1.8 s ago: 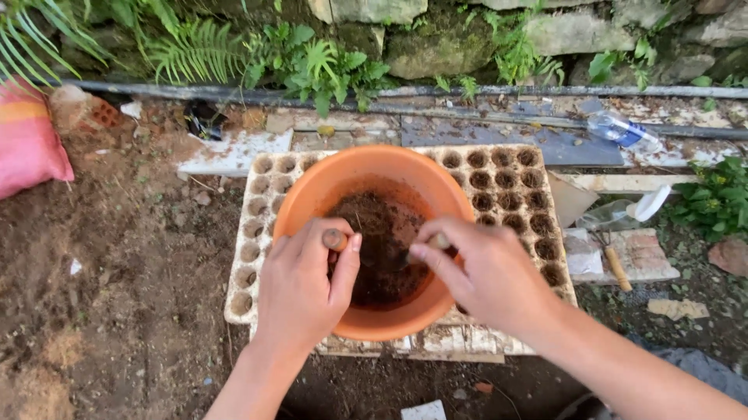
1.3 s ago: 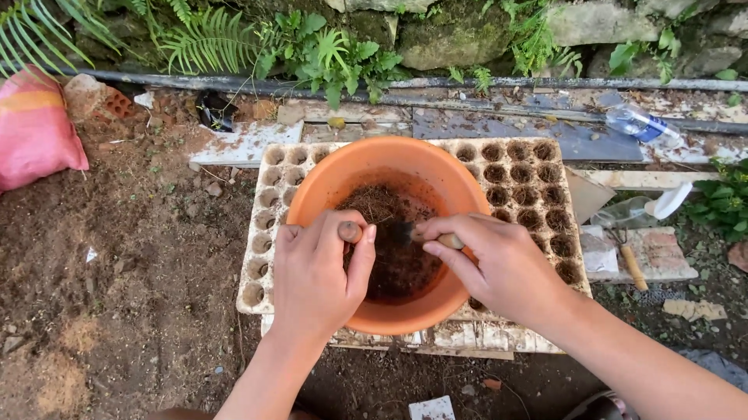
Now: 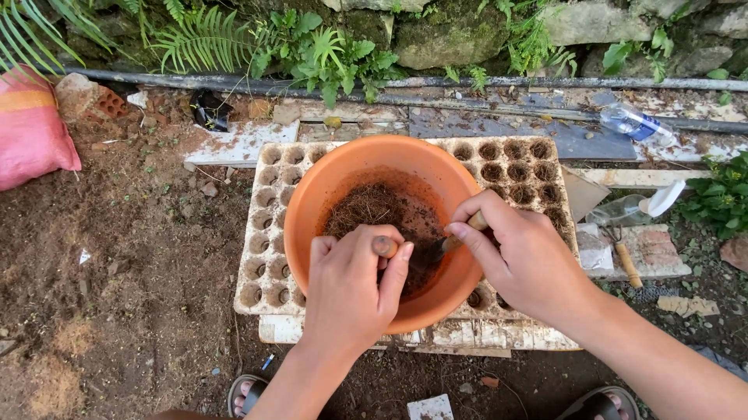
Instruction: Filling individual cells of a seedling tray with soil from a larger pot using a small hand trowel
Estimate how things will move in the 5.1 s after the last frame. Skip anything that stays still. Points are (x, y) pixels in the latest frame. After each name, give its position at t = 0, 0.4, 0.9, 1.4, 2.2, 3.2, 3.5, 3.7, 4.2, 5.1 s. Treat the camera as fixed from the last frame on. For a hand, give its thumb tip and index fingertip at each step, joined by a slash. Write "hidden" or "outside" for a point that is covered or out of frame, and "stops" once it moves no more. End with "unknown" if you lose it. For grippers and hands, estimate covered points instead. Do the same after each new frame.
small trowel with orange wooden handle: (385, 250) (393, 242) (382, 240) (367, 236) (357, 235) (383, 262) stops
small black-bladed trowel with pale wooden handle: (453, 240) (466, 229) (460, 236) (460, 228) (497, 203) (545, 201) (539, 203) (551, 203) (549, 197) (537, 202)
left hand: (405, 247)/(398, 250) (409, 245)/(396, 245) (399, 236)/(385, 238) (385, 234)/(375, 241) (321, 218)/(336, 221) (395, 259)/(377, 266) (394, 260)/(378, 269) (394, 262)/(383, 262) (397, 264)/(387, 263) (400, 266)/(390, 263)
right hand: (457, 232)/(456, 225) (476, 221)/(470, 216) (465, 236)/(463, 228) (470, 239)/(463, 219) (538, 172)/(530, 164) (556, 180)/(556, 178) (554, 191)/(552, 191) (575, 180)/(567, 179) (563, 179)/(562, 181) (546, 186)/(549, 188)

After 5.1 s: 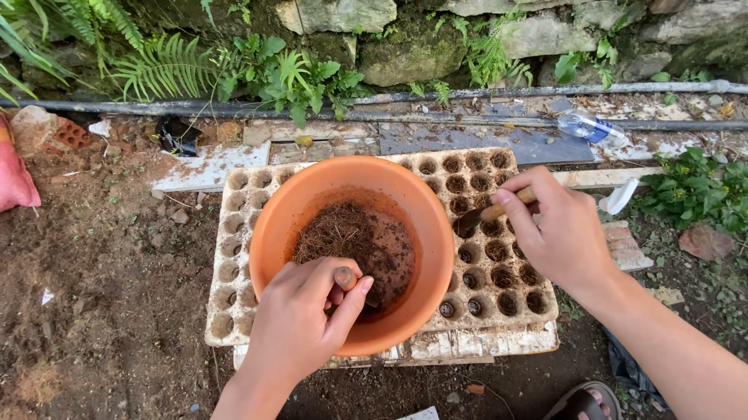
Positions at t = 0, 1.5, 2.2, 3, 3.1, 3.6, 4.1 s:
small trowel with orange wooden handle: (351, 283) (324, 260) (327, 260) (324, 259) (324, 260) (352, 273) (315, 268)
small black-bladed trowel with pale wooden handle: (493, 211) (390, 261) (390, 250) (396, 260) (398, 259) (418, 271) (449, 227)
left hand: (364, 284)/(356, 282) (340, 260)/(331, 263) (342, 259)/(333, 264) (341, 260)/(332, 264) (340, 260)/(331, 263) (368, 275)/(358, 283) (297, 261)/(305, 261)
right hand: (500, 195)/(503, 197) (407, 263)/(397, 255) (401, 258)/(393, 254) (407, 262)/(402, 256) (408, 266)/(403, 260) (430, 272)/(423, 271) (478, 204)/(464, 190)

